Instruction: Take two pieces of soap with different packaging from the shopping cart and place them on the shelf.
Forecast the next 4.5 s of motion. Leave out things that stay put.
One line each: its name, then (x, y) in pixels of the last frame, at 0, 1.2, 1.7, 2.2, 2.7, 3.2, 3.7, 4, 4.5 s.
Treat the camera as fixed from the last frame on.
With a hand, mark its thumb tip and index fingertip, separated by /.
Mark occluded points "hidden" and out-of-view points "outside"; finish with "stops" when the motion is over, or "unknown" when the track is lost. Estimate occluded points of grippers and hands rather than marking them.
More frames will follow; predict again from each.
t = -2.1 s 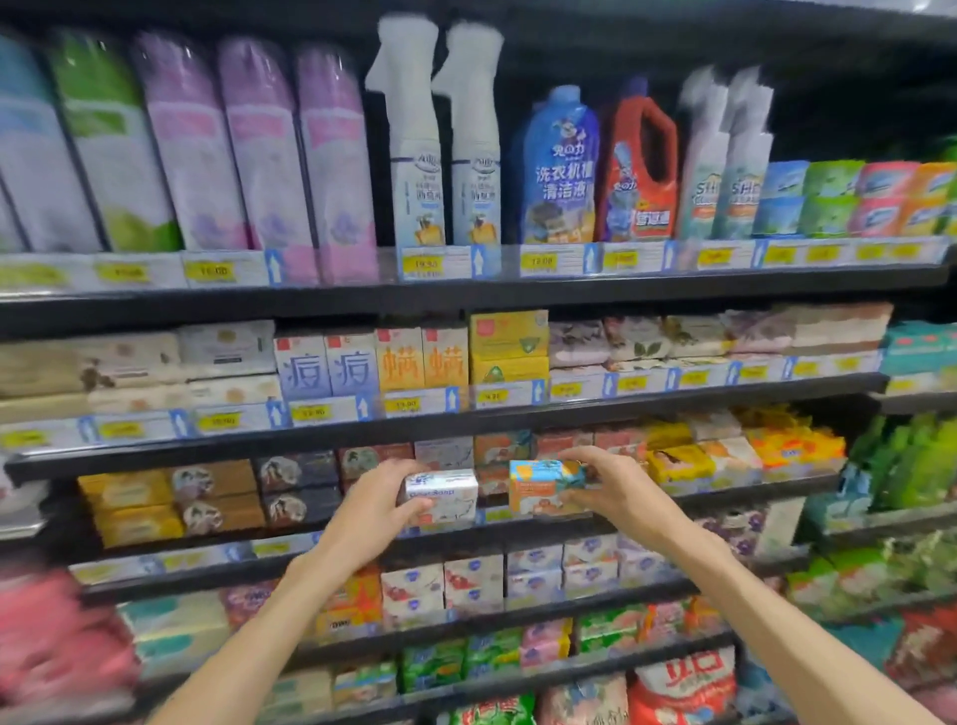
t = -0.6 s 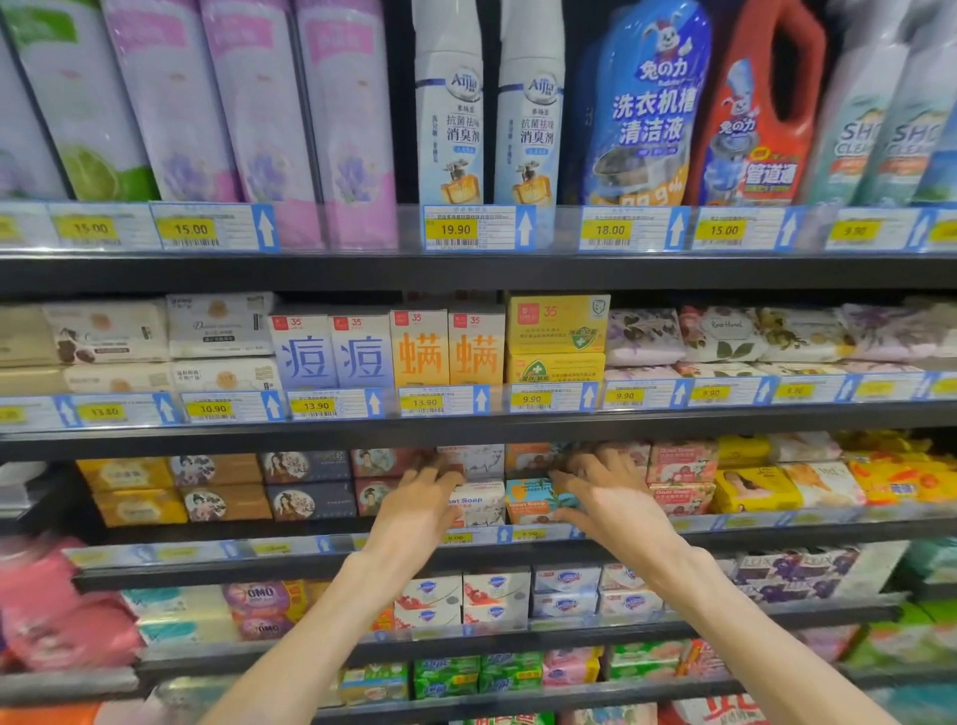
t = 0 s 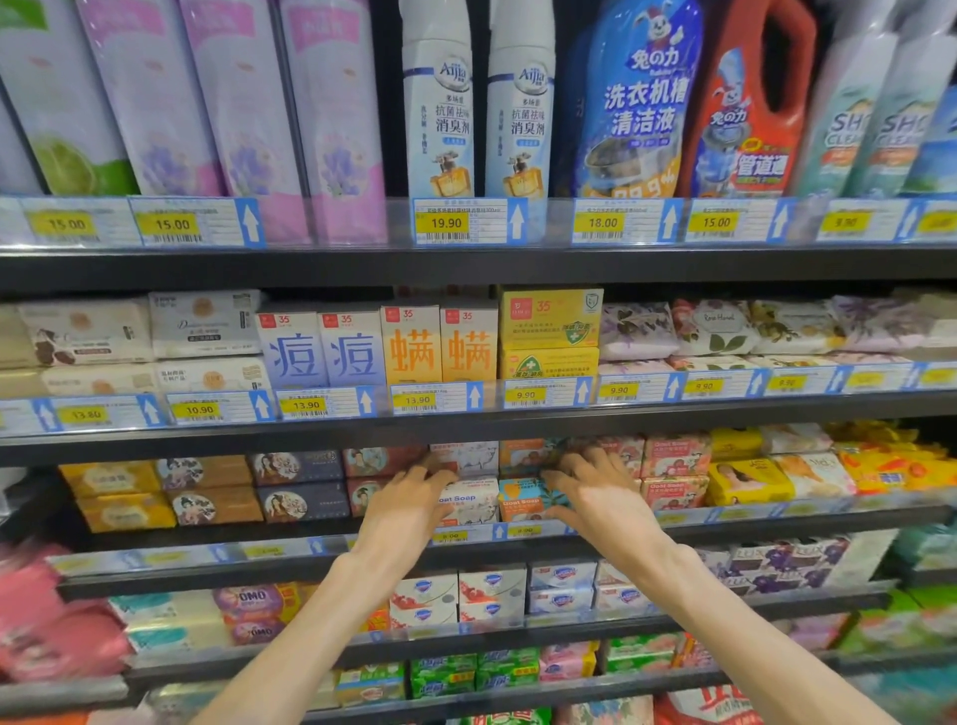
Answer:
teal and orange soap box: (531, 499) (532, 495) (537, 513) (544, 537) hidden hidden hidden hidden hidden
left hand: (449, 501)/(454, 470) (453, 505)/(457, 477) (422, 536)/(413, 501) outside unknown
right hand: (556, 526)/(558, 484) (577, 530)/(569, 493) (510, 526)/(510, 495) outside unknown

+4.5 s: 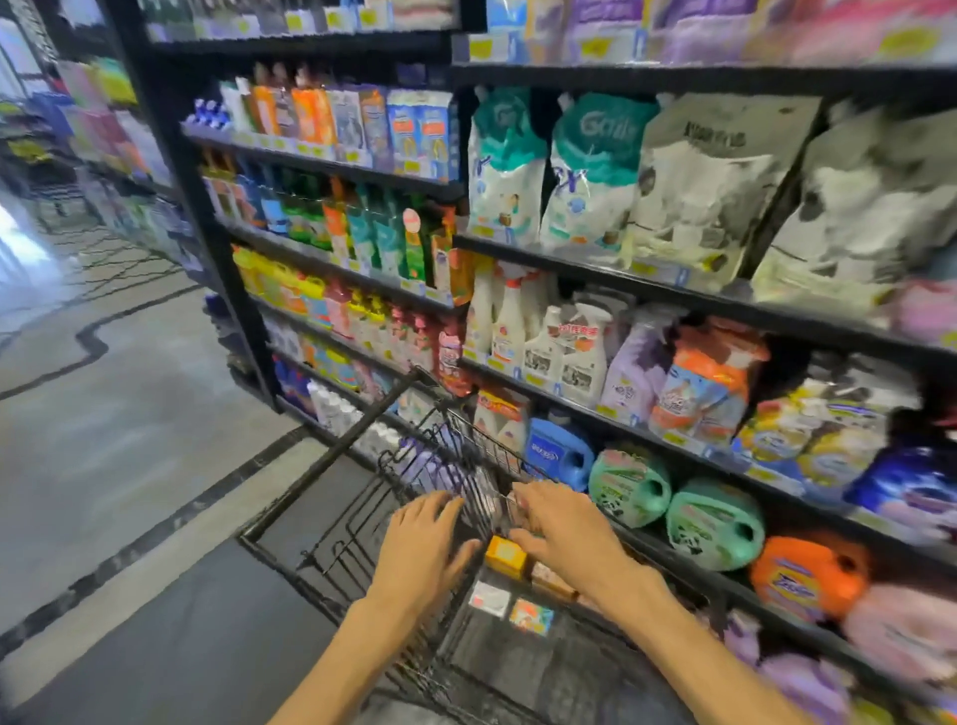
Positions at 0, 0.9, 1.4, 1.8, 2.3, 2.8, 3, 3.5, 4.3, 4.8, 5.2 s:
white soap box: (489, 598) (489, 598) (489, 598) (488, 604) (487, 599) (522, 565) (561, 543) (847, 632) hidden hidden hidden
teal and orange soap box: (531, 616) (531, 616) (531, 616) (526, 613) (524, 626) (567, 599) (613, 588) outside hidden hidden hidden
left hand: (479, 538)/(462, 497) (496, 566)/(501, 547) (477, 604)/(489, 582) (466, 607)/(485, 586) (469, 611)/(483, 589) (507, 567)/(516, 553) (552, 538)/(558, 534) (837, 624)/(848, 606) unknown
right hand: (508, 531)/(511, 482) (531, 564)/(542, 549) (531, 626)/(540, 608) (529, 610)/(543, 590) (522, 625)/(537, 613) (561, 602)/(580, 593) (604, 591)/(627, 582) outside unknown

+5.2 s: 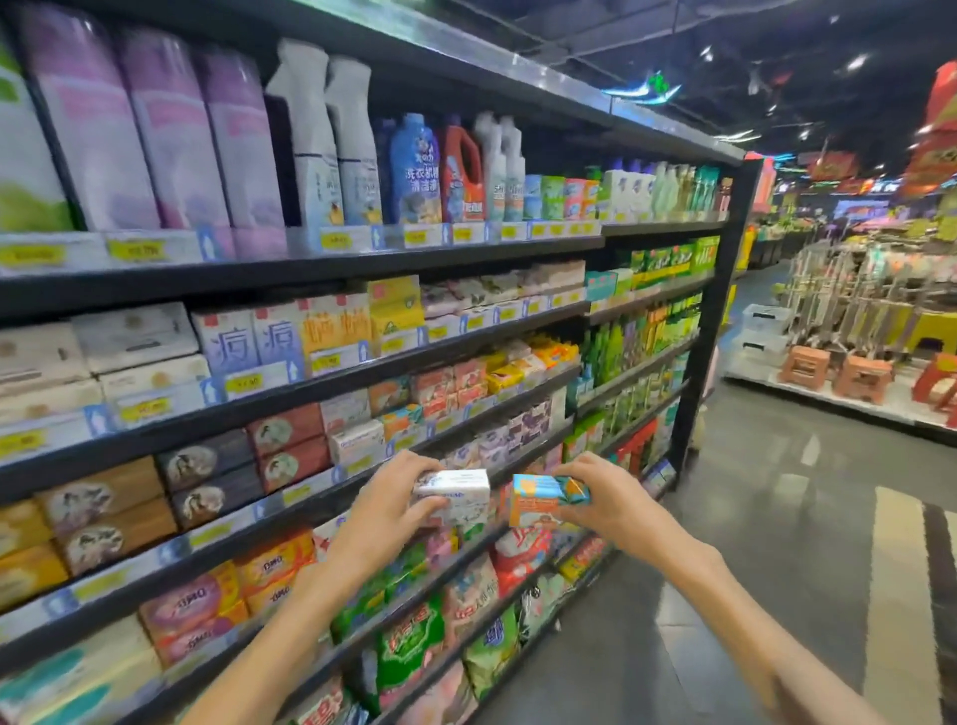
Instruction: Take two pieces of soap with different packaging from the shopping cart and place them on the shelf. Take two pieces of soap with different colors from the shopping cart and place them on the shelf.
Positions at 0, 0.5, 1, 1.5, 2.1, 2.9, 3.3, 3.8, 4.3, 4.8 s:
white soap box: (453, 496) (377, 439) (361, 417) (362, 415) (360, 415) (361, 414) (361, 413) (362, 412) (362, 412) hidden
teal and orange soap box: (549, 501) (452, 430) (413, 406) (404, 403) (397, 405) (397, 404) (397, 403) (395, 399) (395, 399) hidden
left hand: (445, 498)/(444, 473) (373, 442)/(367, 421) (355, 413)/(344, 397) (356, 415)/(343, 414) (353, 414)/(343, 407) (353, 422)/(344, 414) (353, 423)/(344, 416) (365, 435)/(350, 415) (323, 685)/(250, 691) unknown
right hand: (553, 510)/(550, 469) (460, 432)/(447, 404) (422, 407)/(413, 382) (412, 399)/(403, 379) (405, 397)/(404, 386) (405, 391)/(397, 382) (408, 390)/(399, 381) (400, 420)/(383, 399) (342, 614)/(294, 597) unknown

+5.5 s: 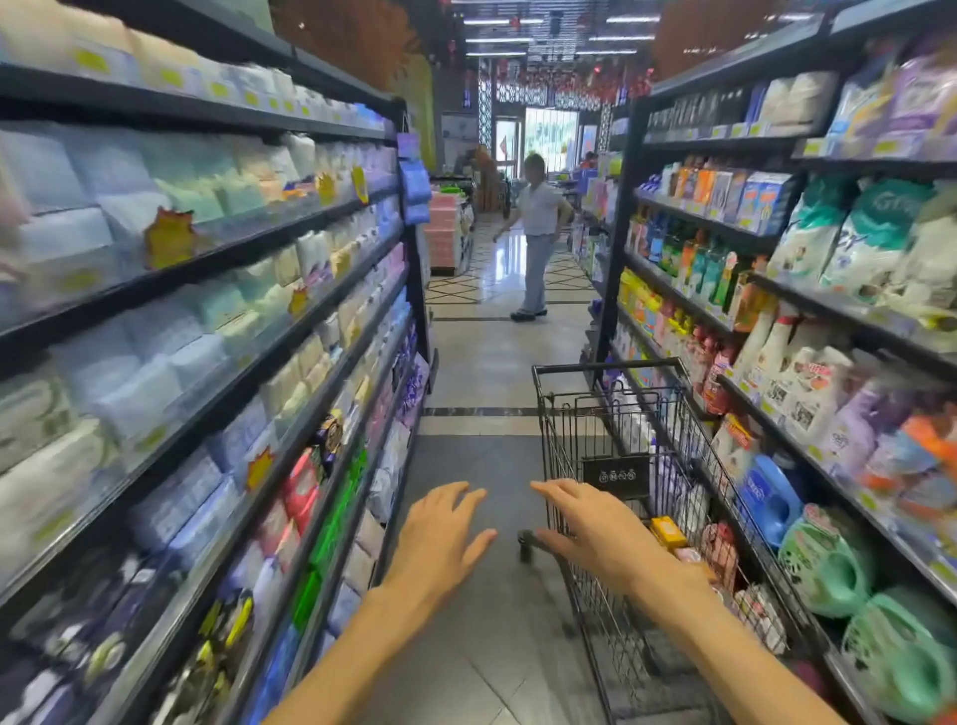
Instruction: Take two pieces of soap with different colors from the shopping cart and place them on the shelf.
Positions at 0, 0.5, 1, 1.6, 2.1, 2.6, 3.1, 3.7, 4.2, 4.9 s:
navy blue soap box: (714, 607) (714, 607) (714, 607) (714, 607) (714, 607) (714, 607) (693, 590) (686, 568) (728, 514) (887, 544)
red soap box: (743, 658) (743, 658) (743, 658) (743, 658) (743, 658) (743, 658) (740, 653) (713, 656) (752, 594) (943, 698)
left hand: (491, 531)/(478, 499) (554, 397)/(550, 376) (660, 376)/(670, 362) (767, 454)/(787, 449) (717, 547)/(734, 549) (700, 600)/(723, 597) (686, 583)/(703, 583) (674, 561)/(690, 560) (712, 515)/(731, 509) (866, 531)/(920, 538)
right hand: (537, 527)/(531, 474) (583, 396)/(584, 368) (686, 377)/(703, 360) (802, 462)/(835, 456) (745, 551)/(768, 559) (700, 605)/(721, 608) (741, 647)/(760, 644) (726, 655)/(744, 655) (741, 573)/(764, 584) (890, 653)/(949, 669)

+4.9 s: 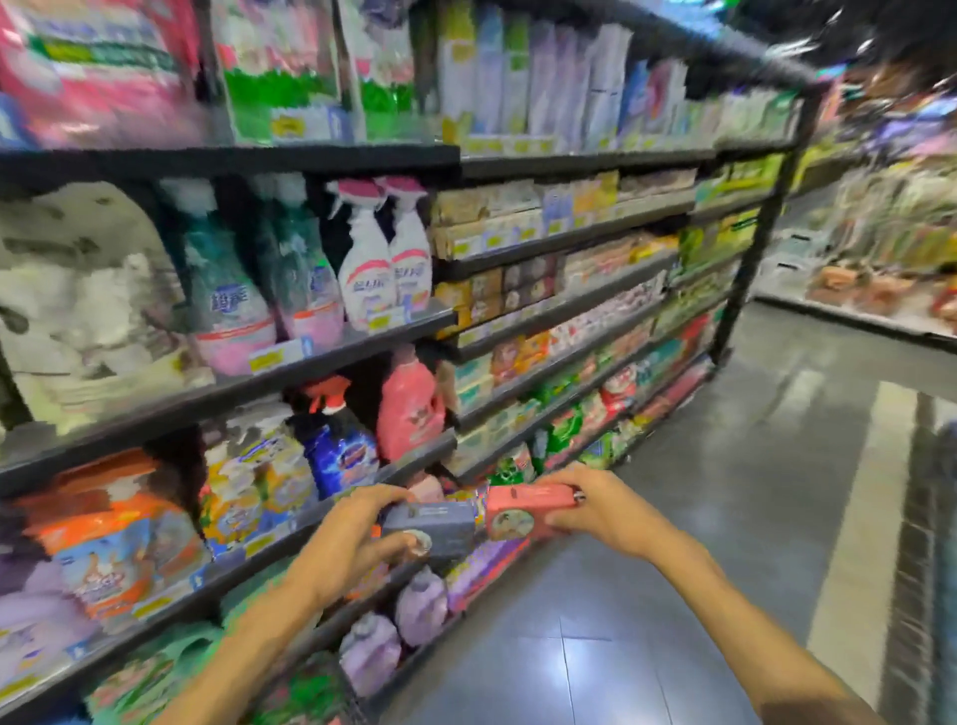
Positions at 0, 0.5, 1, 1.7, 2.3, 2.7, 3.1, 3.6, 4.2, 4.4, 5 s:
navy blue soap box: (429, 529) (668, 409) (699, 324) (606, 277) (555, 272) (537, 288) (533, 290) (533, 289) (537, 287) (541, 285) (557, 280)
red soap box: (531, 511) (753, 415) (765, 340) (644, 274) (588, 266) (575, 266) (563, 272) (551, 285) (555, 282) (559, 279) (579, 274)
left hand: (424, 543)/(417, 506) (673, 415)/(660, 394) (699, 326)/(694, 311) (602, 281)/(591, 268) (548, 276)/(532, 266) (531, 293)/(516, 286) (523, 298)/(513, 287) (521, 297)/(512, 287) (523, 297)/(515, 285) (525, 295)/(517, 283) (564, 348)/(544, 341)
right hand: (551, 526)/(541, 498) (778, 426)/(766, 398) (785, 344)/(779, 325) (654, 276)/(644, 265) (593, 269)/(580, 258) (579, 270)/(567, 259) (565, 276)/(553, 264) (561, 298)/(551, 283) (559, 294)/(552, 282) (559, 292)/(552, 281) (565, 326)/(545, 317)

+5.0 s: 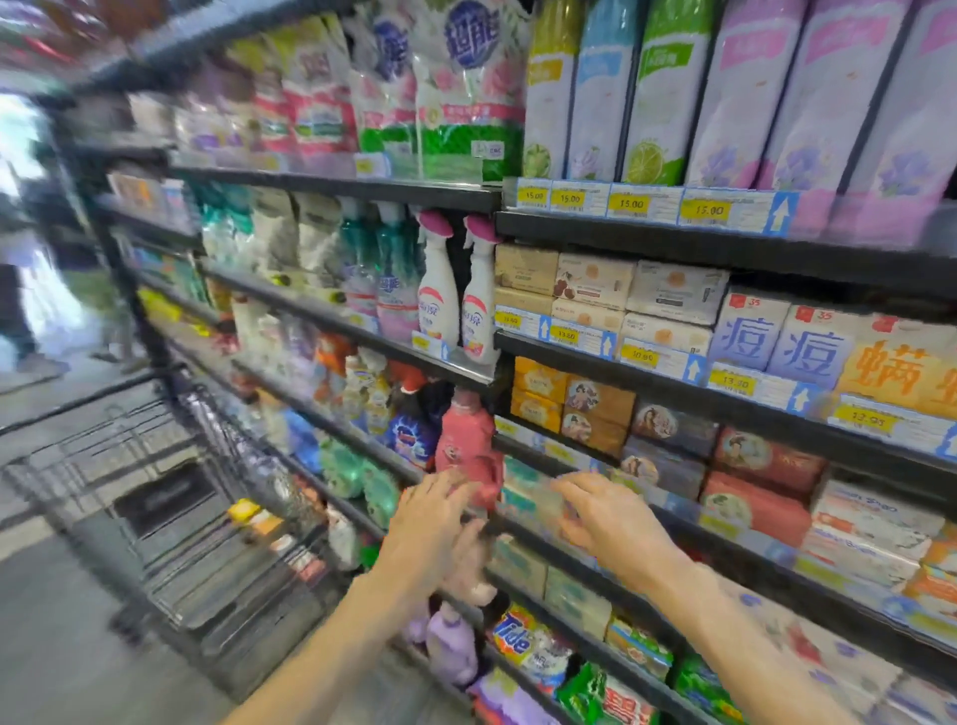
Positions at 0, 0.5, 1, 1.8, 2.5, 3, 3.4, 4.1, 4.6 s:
navy blue soap box: (284, 546) (284, 546) (284, 546) (284, 546) (284, 546) (284, 546) (284, 546) (274, 550) (260, 544)
red soap box: (305, 565) (305, 565) (305, 565) (305, 565) (305, 565) (305, 565) (305, 565) (309, 570) (287, 558)
left hand: (481, 521)/(481, 486) (179, 629)/(167, 588) outside (20, 437)/(20, 417) (209, 423)/(227, 411) (247, 522)/(272, 514) (279, 540)/(298, 533) (251, 550)/(277, 542) (251, 546)/(267, 535)
right hand: (556, 520)/(550, 480) (274, 590)/(268, 544) outside (54, 430)/(63, 407) (226, 413)/(248, 401) (258, 513)/(277, 504) (257, 533)/(273, 529) (304, 569)/(318, 569) (294, 560)/(301, 554)

